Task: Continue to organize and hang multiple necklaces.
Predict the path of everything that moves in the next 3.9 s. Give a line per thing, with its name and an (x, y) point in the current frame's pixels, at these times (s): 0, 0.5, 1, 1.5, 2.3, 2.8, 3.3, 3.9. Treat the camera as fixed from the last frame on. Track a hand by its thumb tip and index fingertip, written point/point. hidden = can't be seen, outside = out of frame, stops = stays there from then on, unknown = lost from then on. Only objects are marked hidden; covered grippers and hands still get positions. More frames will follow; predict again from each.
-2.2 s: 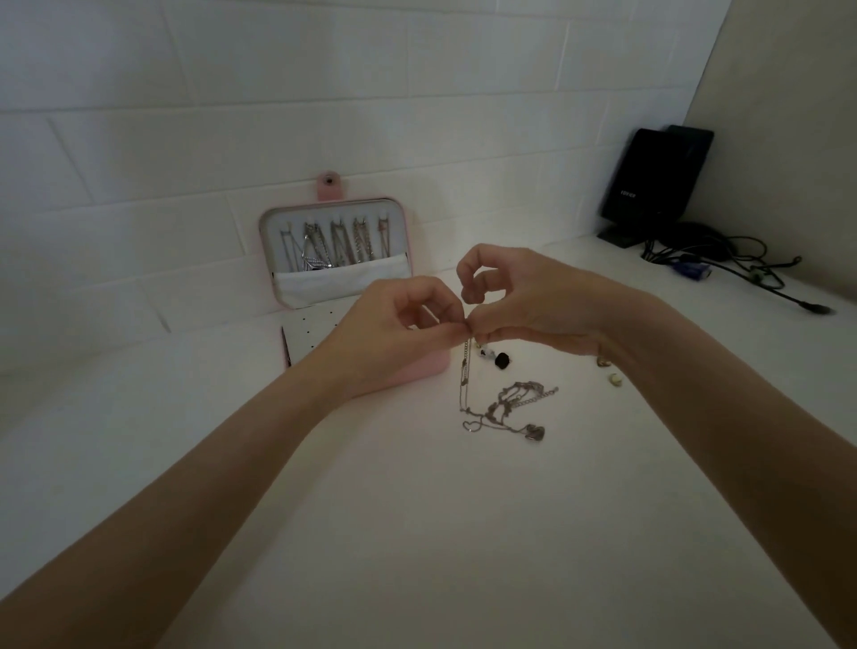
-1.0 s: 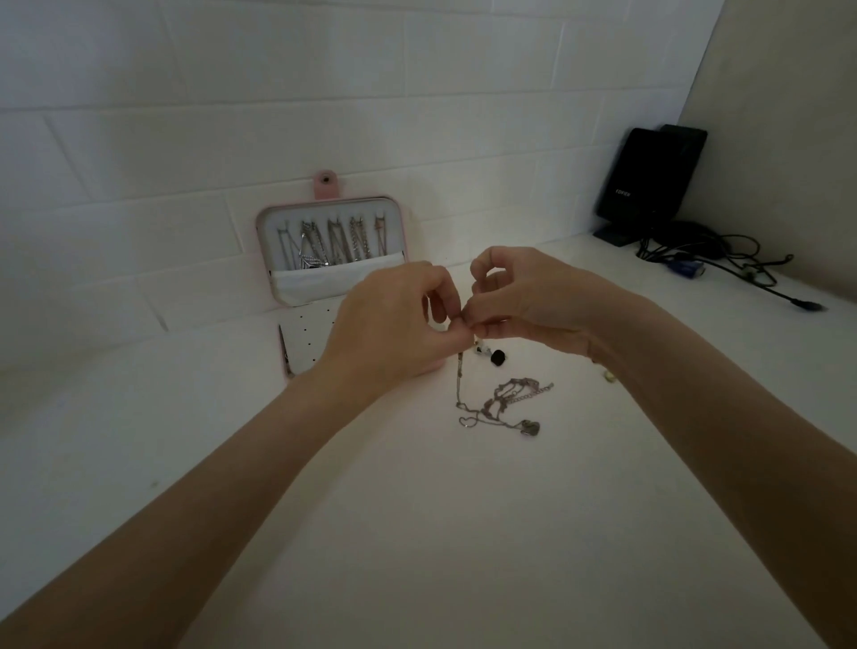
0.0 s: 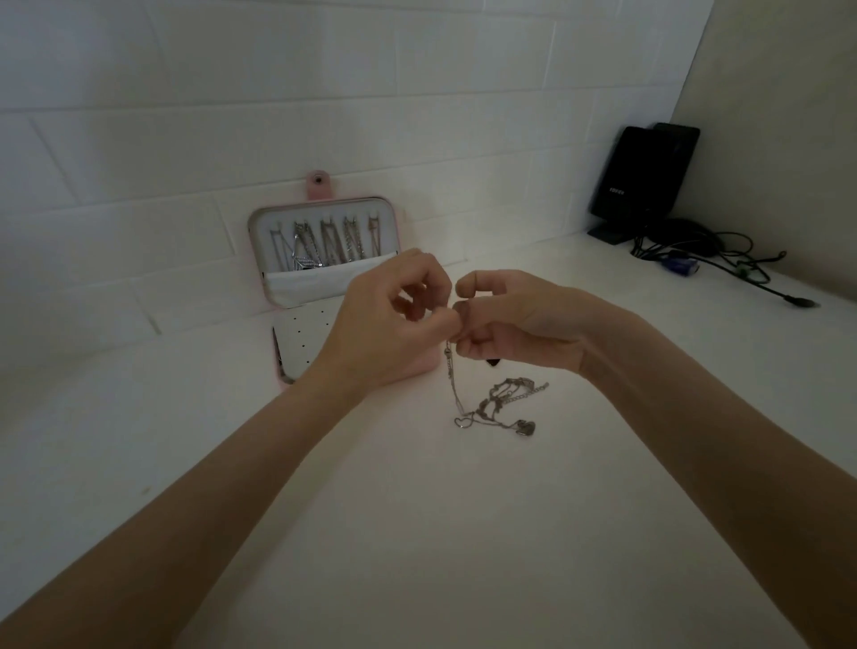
thin silver necklace with pendant: (453, 383) (451, 374) (440, 374) (448, 360) (445, 368) (448, 367) (444, 372) (455, 366)
left hand: (453, 312)/(443, 308) (428, 285)/(424, 287) (433, 300)/(436, 303) (423, 256)/(423, 269) (435, 287)/(440, 284) (445, 276)/(449, 276) (442, 281)/(446, 290) (424, 269)/(434, 271)
right hand: (445, 331)/(451, 292) (421, 267)/(420, 223) (436, 294)/(391, 260) (427, 276)/(420, 275) (435, 289)/(417, 253) (451, 282)/(433, 248) (444, 294)/(429, 252) (428, 289)/(426, 283)

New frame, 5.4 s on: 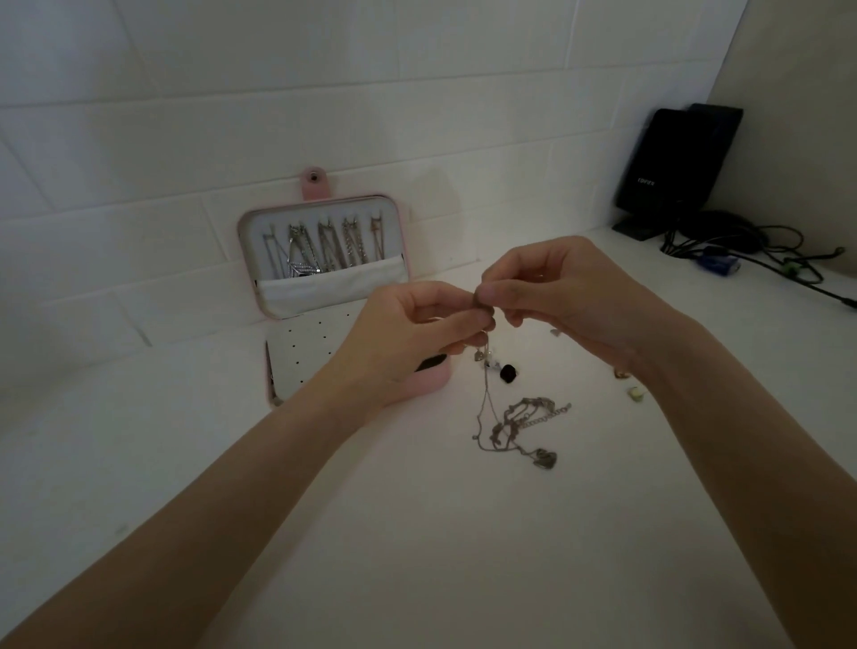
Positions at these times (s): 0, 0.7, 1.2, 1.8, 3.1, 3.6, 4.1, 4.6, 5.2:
thin silver necklace with pendant: (486, 391) (481, 383) (488, 377) (499, 385) (478, 390) (478, 388) (485, 388) (467, 388) (461, 395)
left hand: (486, 316)/(493, 312) (450, 291)/(465, 297) (448, 285)/(463, 288) (465, 305)/(464, 302) (437, 298)/(442, 305) (464, 306)/(470, 310) (460, 296)/(464, 297) (451, 289)/(457, 296) (455, 310)/(462, 326)
right hand: (476, 301)/(476, 304) (499, 288)/(490, 289) (485, 298)/(474, 301) (465, 301)/(466, 314) (453, 299)/(451, 312) (461, 287)/(458, 298) (468, 286)/(466, 293) (460, 289)/(459, 249) (457, 320)/(452, 278)

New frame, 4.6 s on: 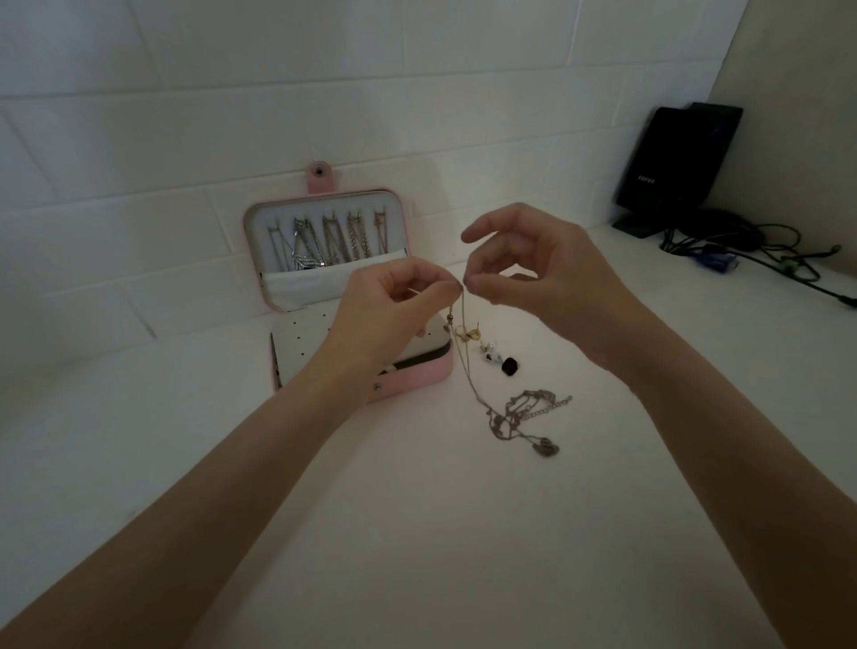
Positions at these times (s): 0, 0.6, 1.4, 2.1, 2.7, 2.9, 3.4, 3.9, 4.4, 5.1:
thin silver necklace with pendant: (470, 379) (464, 386) (462, 387) (473, 390) (462, 394) (465, 396) (460, 397) (467, 389) (468, 393) (460, 388)
left hand: (456, 282)/(461, 289) (458, 303)/(465, 319) (457, 303)/(461, 320) (453, 289)/(457, 302) (458, 327)/(459, 343) (461, 329)/(449, 340) (462, 321)/(457, 335) (468, 303)/(473, 306) (465, 303)/(465, 321) (462, 292)/(461, 313)
right hand: (464, 282)/(464, 242) (461, 313)/(457, 270) (451, 309)/(467, 270) (466, 305)/(484, 264) (458, 326)/(461, 287) (461, 320)/(462, 281) (455, 325)/(461, 284) (469, 302)/(489, 265) (460, 310)/(481, 273) (462, 306)/(481, 273)

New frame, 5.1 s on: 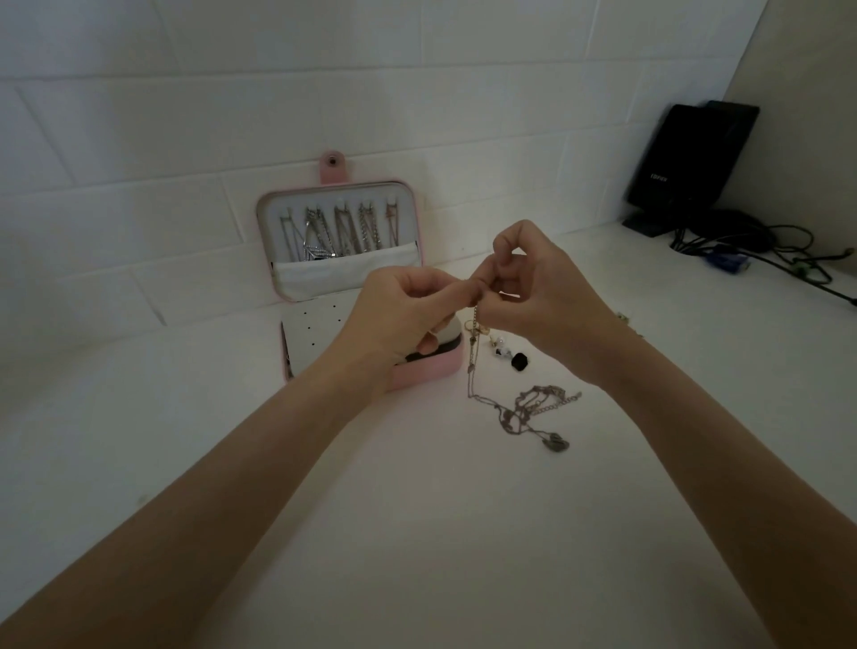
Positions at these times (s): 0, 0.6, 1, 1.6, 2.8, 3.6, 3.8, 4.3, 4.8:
left hand: (476, 285)/(474, 306) (462, 272)/(463, 298) (471, 294)/(473, 309) (467, 305)/(464, 305) (472, 313)/(474, 331) (467, 311)/(470, 322) (468, 315)/(474, 326) (466, 334)/(466, 342) (470, 317)/(468, 321)
right hand: (475, 299)/(496, 267) (463, 289)/(484, 241) (471, 304)/(483, 259) (471, 303)/(487, 265) (476, 318)/(476, 277) (467, 316)/(474, 266) (471, 321)/(476, 273) (470, 332)/(466, 285) (468, 316)/(479, 264)

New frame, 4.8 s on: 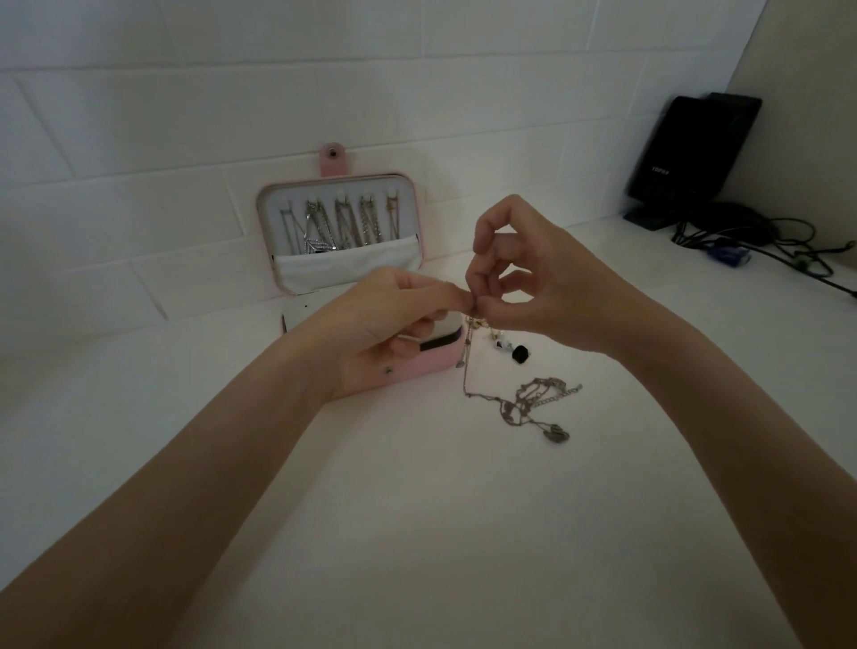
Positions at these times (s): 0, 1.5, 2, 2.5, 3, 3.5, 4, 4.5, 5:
thin silver necklace with pendant: (465, 383) (487, 368) (499, 371) (518, 377) (545, 359) (504, 245) (492, 223) (417, 224) (463, 231)
left hand: (471, 309)/(469, 313) (460, 262)/(465, 272) (464, 268)/(467, 275) (457, 287)/(456, 297) (462, 251)/(464, 262) (538, 32)/(538, 38) (442, 41)/(447, 47) (502, 45)/(512, 52) (427, 43)/(461, 56)
right hand: (469, 308)/(480, 255) (470, 282)/(465, 274) (479, 276)/(471, 272) (460, 293)/(460, 288) (476, 279)/(469, 272) (513, 207)/(498, 208) (515, 310)/(506, 328) (471, 91)/(442, 41) (438, 51)/(431, 52)

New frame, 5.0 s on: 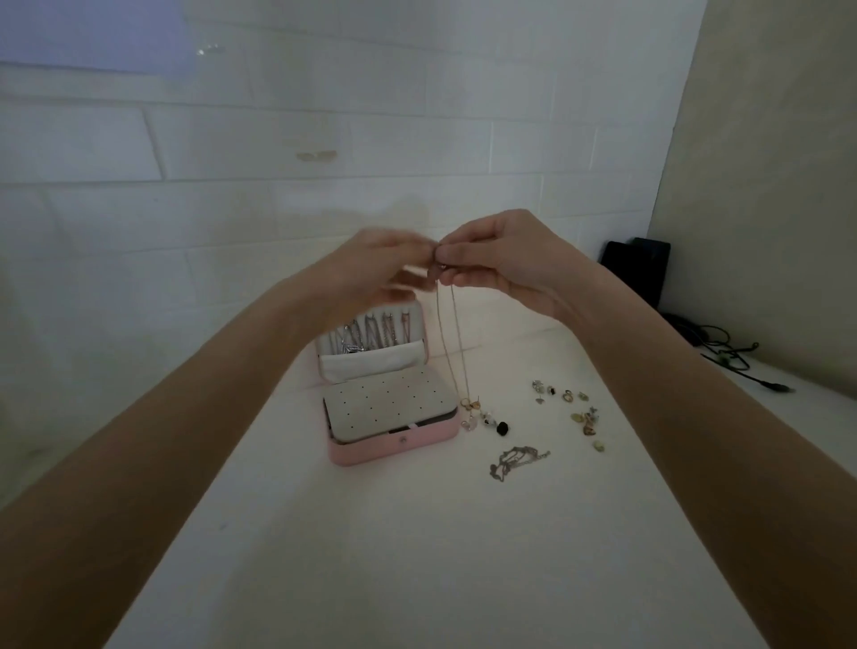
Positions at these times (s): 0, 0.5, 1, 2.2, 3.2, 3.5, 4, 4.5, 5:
thin silver necklace with pendant: (453, 341) (406, 268) (403, 281) (406, 299) (402, 299) (400, 296) (406, 307) (407, 315) (404, 319)
left hand: (432, 251)/(449, 256) (398, 279)/(408, 285) (402, 291)/(406, 294) (401, 328)/(404, 327) (399, 337)/(409, 320) (379, 331)/(384, 323) (380, 339)/(390, 322) (384, 338)/(389, 335) (404, 313)/(402, 307)
right hand: (437, 257)/(434, 258) (422, 215)/(425, 228) (412, 245)/(423, 265) (408, 264)/(415, 280) (406, 269)/(404, 279) (412, 267)/(416, 272) (429, 285)/(437, 291) (428, 314)/(437, 320) (399, 304)/(406, 311)

